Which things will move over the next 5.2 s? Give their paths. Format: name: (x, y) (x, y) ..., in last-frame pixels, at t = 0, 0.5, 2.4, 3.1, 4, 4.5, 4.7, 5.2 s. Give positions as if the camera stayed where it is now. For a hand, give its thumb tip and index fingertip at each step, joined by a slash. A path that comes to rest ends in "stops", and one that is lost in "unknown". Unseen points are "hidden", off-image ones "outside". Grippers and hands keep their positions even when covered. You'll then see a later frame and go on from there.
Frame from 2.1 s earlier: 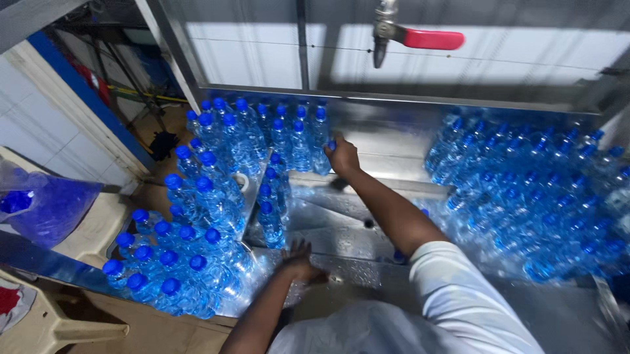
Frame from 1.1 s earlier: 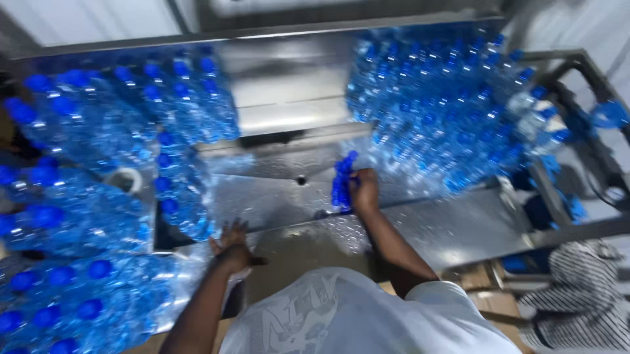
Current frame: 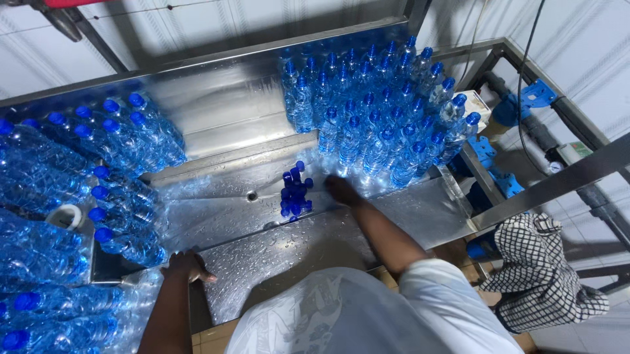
clear water bottle with blue cap: (406, 166) (412, 167) (229, 235) (152, 194) (152, 181) stops
clear water bottle with blue cap: hidden hidden hidden hidden (306, 109) (309, 108) (307, 113) (252, 219)
left hand: (228, 291)/(195, 260) (240, 257)/(229, 230) (216, 260)/(214, 250) (218, 261)/(188, 229) (268, 237)/(251, 212) (275, 230)/(258, 212) (267, 231)/(249, 215) (205, 212)/(234, 211)
right hand: (326, 177)/(317, 174) (409, 144)/(409, 142) (253, 206)/(257, 217) (114, 184)/(122, 167) (295, 161)/(296, 157) (288, 76)/(296, 71) (292, 93)/(299, 90) (278, 180)/(269, 186)

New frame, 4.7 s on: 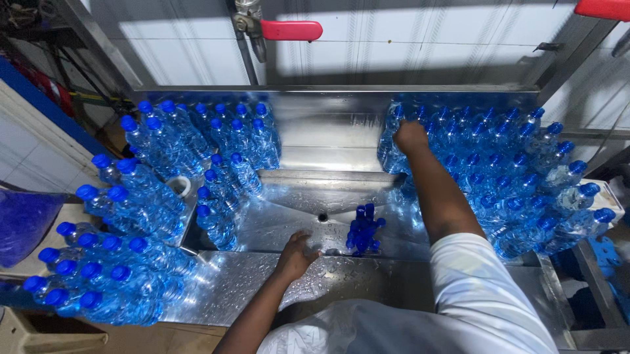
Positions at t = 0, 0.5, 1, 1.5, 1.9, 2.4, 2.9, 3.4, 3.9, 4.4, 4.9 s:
clear water bottle with blue cap: (397, 153) (318, 237) (306, 251) (299, 243) (284, 250) (284, 248) (283, 253) (278, 204) (264, 179) stops
left hand: (327, 254)/(315, 233) (281, 218)/(305, 225) (278, 245)/(279, 247) (267, 246)/(266, 241) (256, 246)/(263, 254) (248, 248)/(255, 252) (254, 254)/(263, 262) (266, 233)/(238, 210) (265, 244)/(264, 227) (298, 240)/(300, 230) (314, 237)/(315, 231)
right hand: (390, 132)/(397, 130) (356, 210)/(345, 213) (334, 227)/(334, 235) (322, 217)/(324, 235) (313, 234)/(322, 234) (304, 227)/(308, 222) (304, 223)/(309, 228) (268, 178)/(279, 171) (252, 170)/(256, 148) (369, 204)/(374, 204) (386, 186)/(385, 181)

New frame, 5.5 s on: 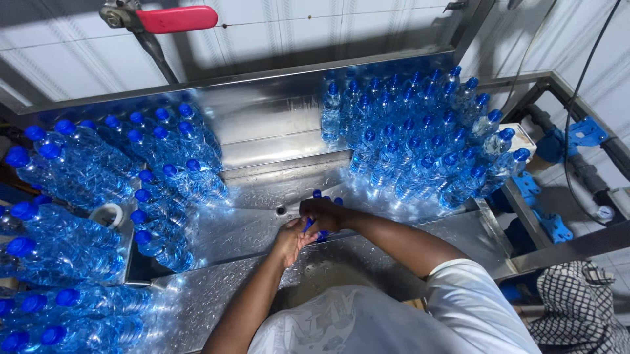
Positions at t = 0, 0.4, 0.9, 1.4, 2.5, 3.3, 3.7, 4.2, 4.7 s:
clear water bottle with blue cap: hidden hidden (367, 156) (354, 170) (255, 240) (240, 232) (240, 236) (187, 205) (185, 203)
left hand: (309, 211)/(316, 214) (331, 220)/(320, 209) (317, 217)/(307, 213) (281, 225)/(278, 215) (214, 257)/(220, 248) (196, 249)/(198, 246) (227, 285)/(235, 277) (206, 311)/(179, 290) (235, 295)/(212, 271)
right hand: (300, 246)/(294, 221) (357, 123)/(360, 132) (355, 127)/(368, 121) (346, 151)/(348, 137) (275, 209)/(271, 212) (262, 200)/(272, 213) (239, 202)/(254, 217) (158, 199)/(165, 180) (246, 294)/(239, 271)

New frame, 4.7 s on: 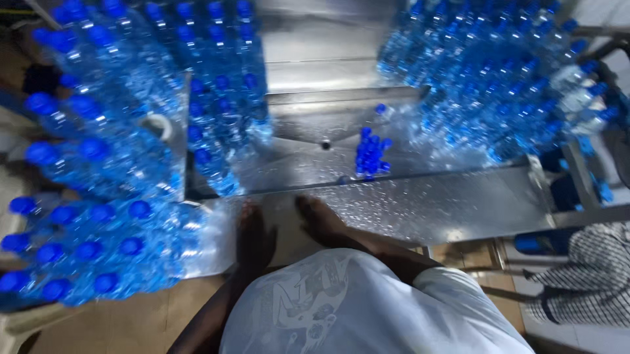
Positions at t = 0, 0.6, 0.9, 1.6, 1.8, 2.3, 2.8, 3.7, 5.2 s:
clear water bottle with blue cap: hidden hidden hidden (427, 54) (425, 59) (335, 171) (324, 175) (328, 194) (255, 127)
left hand: (282, 226)/(260, 201) (345, 175)/(320, 154) (347, 175)/(326, 156) (334, 177)/(315, 163) (337, 176)/(318, 161) (300, 158)/(306, 163) (287, 177)/(292, 184) (321, 218)/(318, 198) (311, 186)/(294, 167)
right hand: (296, 226)/(289, 203) (380, 177)/(374, 174) (374, 158)/(369, 158) (428, 20)/(437, 10) (425, 35)/(437, 27) (366, 141)/(360, 141) (357, 158)/(365, 154) (336, 171)/(343, 190) (344, 183)/(345, 171)

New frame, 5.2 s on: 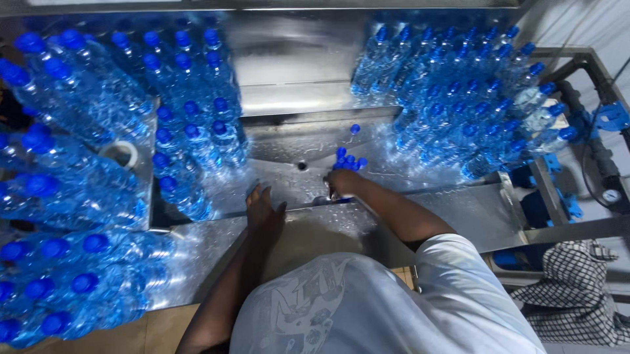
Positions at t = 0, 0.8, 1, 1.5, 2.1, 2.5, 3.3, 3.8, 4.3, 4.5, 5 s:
clear water bottle with blue cap: (368, 64) (368, 64) (368, 64) (364, 67) (356, 100) (312, 196) (298, 207) (313, 213) (220, 183) (197, 180) (204, 171)
left hand: (288, 205)/(272, 186) (318, 201)/(300, 185) (319, 201)/(302, 186) (298, 210)/(285, 198) (301, 189)/(294, 179) (289, 199)/(284, 190) (265, 203)/(270, 208) (310, 240)/(301, 222) (215, 199)/(167, 201) (215, 194)/(168, 199) (188, 205)/(168, 199)
right hand: (323, 201)/(324, 189) (353, 179)/(348, 175) (366, 121)/(365, 119) (371, 16)/(377, 5) (357, 85)/(361, 83) (348, 173)/(329, 176) (330, 183)/(337, 181) (325, 186)/(329, 200) (198, 164)/(210, 157) (155, 167)/(174, 147) (186, 201)/(179, 207)

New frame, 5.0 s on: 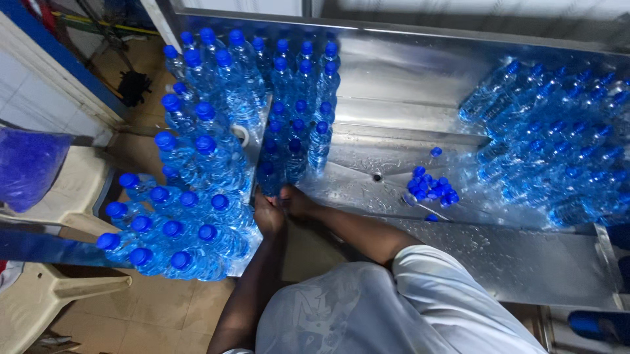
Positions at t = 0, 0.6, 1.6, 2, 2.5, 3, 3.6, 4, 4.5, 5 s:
clear water bottle with blue cap: hidden hidden hidden hidden (513, 175) (518, 182) (377, 205) (353, 220) (343, 217) (358, 219)
left hand: (273, 191)/(258, 183) (299, 189)/(297, 192) (378, 198)/(377, 200) (382, 195)/(380, 195) (383, 195)/(382, 196) (376, 193)/(375, 193) (356, 197)/(350, 184) (330, 206)/(327, 214) (316, 215)/(325, 226) (350, 271)/(354, 256)
right hand: (278, 186)/(270, 190) (399, 179)/(395, 175) (419, 167)/(415, 160) (493, 141)/(512, 128) (507, 141)/(517, 134) (516, 150)/(526, 145) (411, 187)/(401, 190) (392, 211)/(394, 205) (383, 206)/(392, 199) (370, 195)/(382, 215)

